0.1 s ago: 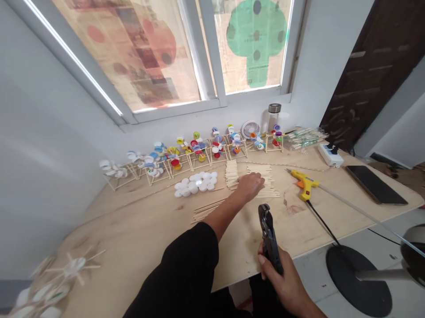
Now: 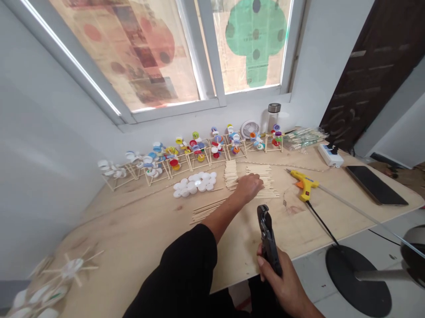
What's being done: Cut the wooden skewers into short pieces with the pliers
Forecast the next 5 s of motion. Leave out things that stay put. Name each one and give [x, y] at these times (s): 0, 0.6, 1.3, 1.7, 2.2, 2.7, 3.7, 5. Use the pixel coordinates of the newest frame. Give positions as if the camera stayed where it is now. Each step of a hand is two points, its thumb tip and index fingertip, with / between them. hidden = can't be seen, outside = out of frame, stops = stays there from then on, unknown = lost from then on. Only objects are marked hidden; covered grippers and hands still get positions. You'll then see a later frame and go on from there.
black cutting pliers: [268, 239] [268, 240] [267, 245] [269, 246] [267, 243] [235, 247] [253, 267] [256, 276]
long wooden skewer: hidden hidden [197, 192] [185, 217] [186, 225] [202, 241] [186, 232] [196, 222]
short wooden stick: hidden hidden hidden [159, 272] [155, 301] outside [157, 306] hidden
left hand: [264, 187]/[260, 189] [207, 203]/[206, 207] [194, 204]/[197, 203] [190, 232]/[190, 229] [198, 242]/[197, 233] [214, 258]/[213, 248] [199, 249]/[202, 249] [203, 246]/[205, 247]
right hand: [260, 257]/[257, 258] [256, 259]/[255, 257] [255, 267]/[255, 262] [257, 268]/[256, 263] [254, 265]/[255, 259] [221, 278]/[226, 272] [236, 297]/[236, 284] [240, 306]/[240, 292]

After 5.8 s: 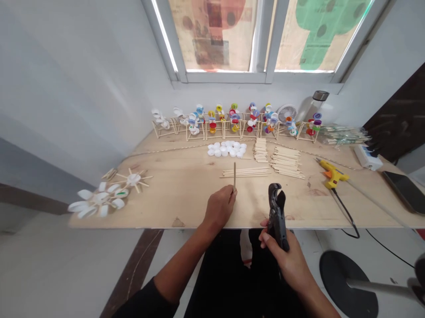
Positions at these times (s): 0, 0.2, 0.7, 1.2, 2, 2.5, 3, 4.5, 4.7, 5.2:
black cutting pliers: [278, 217] [276, 219] [270, 229] [268, 228] [268, 224] [270, 222] [262, 207] [256, 199] [256, 204] [260, 207]
long wooden skewer: [234, 178] [240, 176] [260, 199] [269, 205] [274, 203] [279, 201] [273, 184] [269, 178] [269, 184] [270, 186]
left hand: [236, 194]/[236, 200] [239, 200]/[236, 208] [240, 218]/[235, 227] [242, 217]/[239, 221] [240, 219]/[242, 219] [242, 210]/[247, 208] [246, 193]/[250, 185] [245, 183]/[249, 178] [246, 186]/[249, 181] [247, 191]/[248, 193]
right hand: [264, 233]/[263, 227] [266, 236]/[264, 229] [266, 247]/[262, 239] [263, 245]/[260, 239] [263, 240]/[264, 241] [265, 233]/[269, 241] [258, 218]/[260, 225] [253, 211]/[256, 215] [252, 218]/[254, 220] [255, 221]/[256, 225]

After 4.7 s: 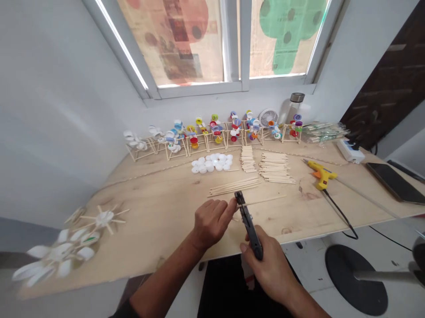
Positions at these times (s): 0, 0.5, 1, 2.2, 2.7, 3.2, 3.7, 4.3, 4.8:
black cutting pliers: [249, 225] [253, 229] [251, 229] [245, 213] [246, 219] [245, 216] [245, 221] [245, 218] [244, 217]
long wooden skewer: [259, 202] [259, 205] [258, 204] [251, 189] [250, 195] [248, 194] [248, 200] [247, 196] [245, 195]
short wooden stick: hidden hidden [231, 208] hidden [227, 200] [225, 203] [224, 206] hidden hidden
left hand: [234, 208]/[237, 202] [234, 217]/[238, 217] [239, 213]/[243, 228] [229, 201]/[232, 201] [233, 203]/[234, 216] [229, 205]/[231, 204] [232, 209]/[233, 220] [229, 209]/[233, 210] [227, 208]/[229, 212]
right hand: [246, 243]/[248, 245] [249, 248]/[251, 252] [249, 245]/[252, 250] [244, 229]/[248, 234] [246, 234]/[250, 238] [244, 231]/[248, 235] [245, 237]/[249, 240] [243, 234]/[249, 240] [242, 232]/[246, 237]

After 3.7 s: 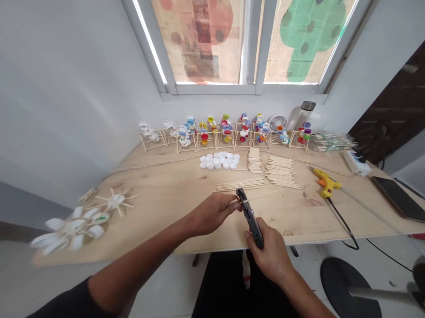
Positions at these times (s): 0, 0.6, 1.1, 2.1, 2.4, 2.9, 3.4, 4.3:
left hand: [241, 203]/[240, 214] [237, 204]/[239, 206] [235, 203]/[236, 207] [231, 200]/[233, 201] [232, 202]/[234, 207] [237, 198]/[237, 208] [234, 203]/[236, 206] [232, 203]/[235, 207]
right hand: [249, 233]/[253, 237] [247, 230]/[252, 236] [246, 228]/[250, 234] [243, 226]/[247, 232] [243, 229]/[245, 233] [244, 226]/[247, 233] [244, 227]/[246, 232] [241, 227]/[244, 231]

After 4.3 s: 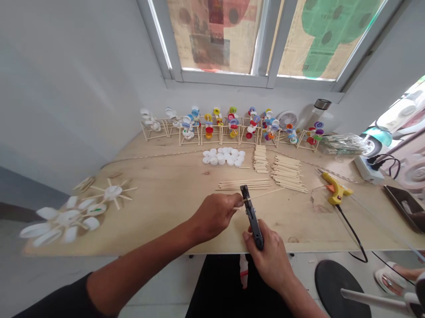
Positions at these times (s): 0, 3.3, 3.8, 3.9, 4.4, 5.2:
black cutting pliers: [252, 218] [309, 252] [313, 259] [315, 263] [307, 266] [307, 265]
long wooden skewer: [259, 196] hidden hidden hidden [222, 177] [208, 201]
left hand: [238, 207]/[241, 210] [239, 175]/[236, 177] [240, 179]/[240, 181] [238, 177]/[239, 178] [226, 194]/[226, 193] [223, 218]/[221, 215]
right hand: [247, 232]/[249, 237] [290, 262]/[282, 257] [294, 273]/[285, 267] [296, 277]/[288, 270] [290, 282]/[282, 272] [290, 281]/[282, 272]

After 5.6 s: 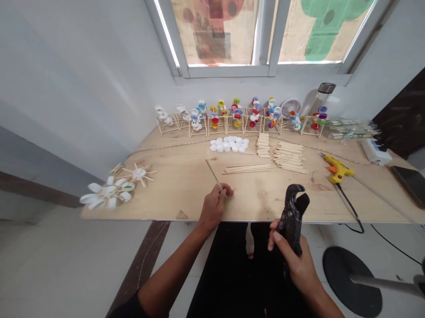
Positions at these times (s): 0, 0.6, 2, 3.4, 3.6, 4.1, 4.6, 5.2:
black cutting pliers: [292, 221] [282, 219] [269, 214] [273, 212] [273, 212] [269, 212] [266, 212] [265, 208]
long wooden skewer: [214, 176] [233, 172] [272, 191] [279, 189] [280, 190] [277, 189] [272, 190] [273, 186]
short wooden stick: hidden hidden [252, 200] [258, 196] [261, 194] [256, 195] [252, 194] hidden
left hand: [226, 191]/[231, 192] [236, 194]/[240, 195] [241, 212]/[253, 219] [259, 202]/[260, 212] [259, 200]/[263, 207] [254, 199]/[259, 206] [251, 198]/[255, 204] [248, 196]/[250, 194]
right hand: [276, 232]/[272, 229] [269, 233]/[267, 227] [263, 231]/[262, 229] [264, 224]/[269, 231] [265, 223]/[269, 231] [262, 224]/[267, 231] [259, 224]/[263, 232] [257, 218]/[260, 226]

